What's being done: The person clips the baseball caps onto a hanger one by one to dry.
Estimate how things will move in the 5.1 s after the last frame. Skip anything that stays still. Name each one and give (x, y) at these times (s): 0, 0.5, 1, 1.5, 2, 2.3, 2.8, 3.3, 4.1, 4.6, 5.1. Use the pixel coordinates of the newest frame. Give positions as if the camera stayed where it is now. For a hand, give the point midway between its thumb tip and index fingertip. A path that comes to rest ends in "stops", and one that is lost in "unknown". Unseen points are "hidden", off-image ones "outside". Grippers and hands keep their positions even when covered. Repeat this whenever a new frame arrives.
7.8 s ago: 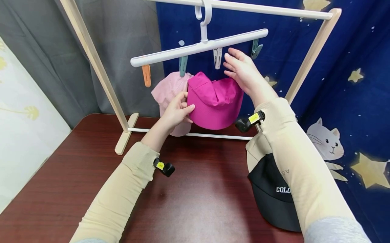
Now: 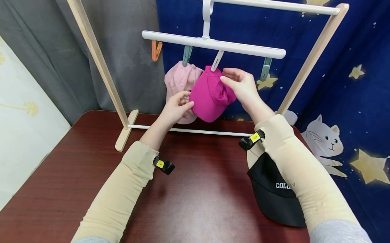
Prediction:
black Colorado baseball cap: (274, 189) (274, 189) (274, 189) (274, 189) (274, 189) (274, 189) (274, 189) (274, 189) (274, 189) (284, 188) (281, 187)
left hand: (190, 98) (188, 103) (191, 112) (197, 122) (213, 136) (220, 142) (234, 155) (243, 165) (245, 172) (246, 176) (250, 179)
right hand: (219, 74) (226, 83) (237, 92) (249, 100) (261, 116) (272, 124) (291, 142) (302, 164) (305, 186) (304, 188) (301, 188)

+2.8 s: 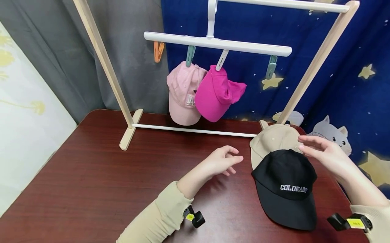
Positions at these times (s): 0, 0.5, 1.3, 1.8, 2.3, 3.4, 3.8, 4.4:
left hand: (238, 156) (247, 167) (249, 174) (250, 178) (254, 181) stops
right hand: (296, 143) (309, 166) (311, 189) (310, 191) (307, 191) (306, 191) (307, 189) (306, 187)

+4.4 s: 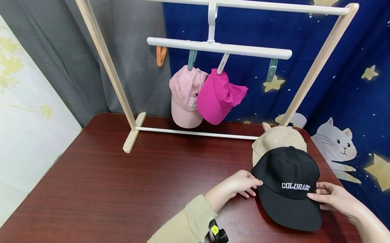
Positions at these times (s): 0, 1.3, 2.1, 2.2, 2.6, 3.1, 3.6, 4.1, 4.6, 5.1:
black Colorado baseball cap: (287, 188) (281, 172) (261, 158) (258, 156) (244, 146) (232, 138) (219, 131) (205, 125) (193, 122) (180, 120)
left hand: (257, 185) (247, 167) (224, 153) (221, 151) (207, 143) (194, 137) (179, 131) (164, 126) (154, 122) (141, 120)
right hand: (310, 189) (305, 176) (286, 162) (283, 159) (271, 151) (258, 143) (245, 136) (233, 131) (221, 128) (208, 126)

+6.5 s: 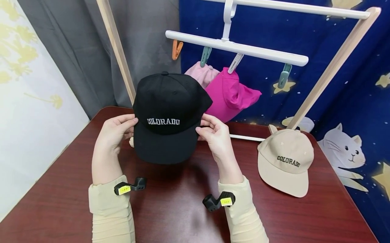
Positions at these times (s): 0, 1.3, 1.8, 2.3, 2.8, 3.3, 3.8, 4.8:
black Colorado baseball cap: (168, 118) (161, 119) (161, 118) stops
right hand: (194, 122) (185, 123) (184, 122) (186, 121) (187, 117) (195, 114) (197, 112) (186, 67)

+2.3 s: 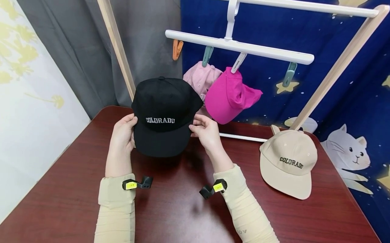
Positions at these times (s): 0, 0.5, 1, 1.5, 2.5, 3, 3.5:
left hand: (135, 115) (135, 112) (131, 112) (130, 112) (131, 111) (131, 110) (130, 107)
right hand: (187, 121) (189, 118) (197, 115) (199, 112) (188, 67) (187, 58) (184, 52)

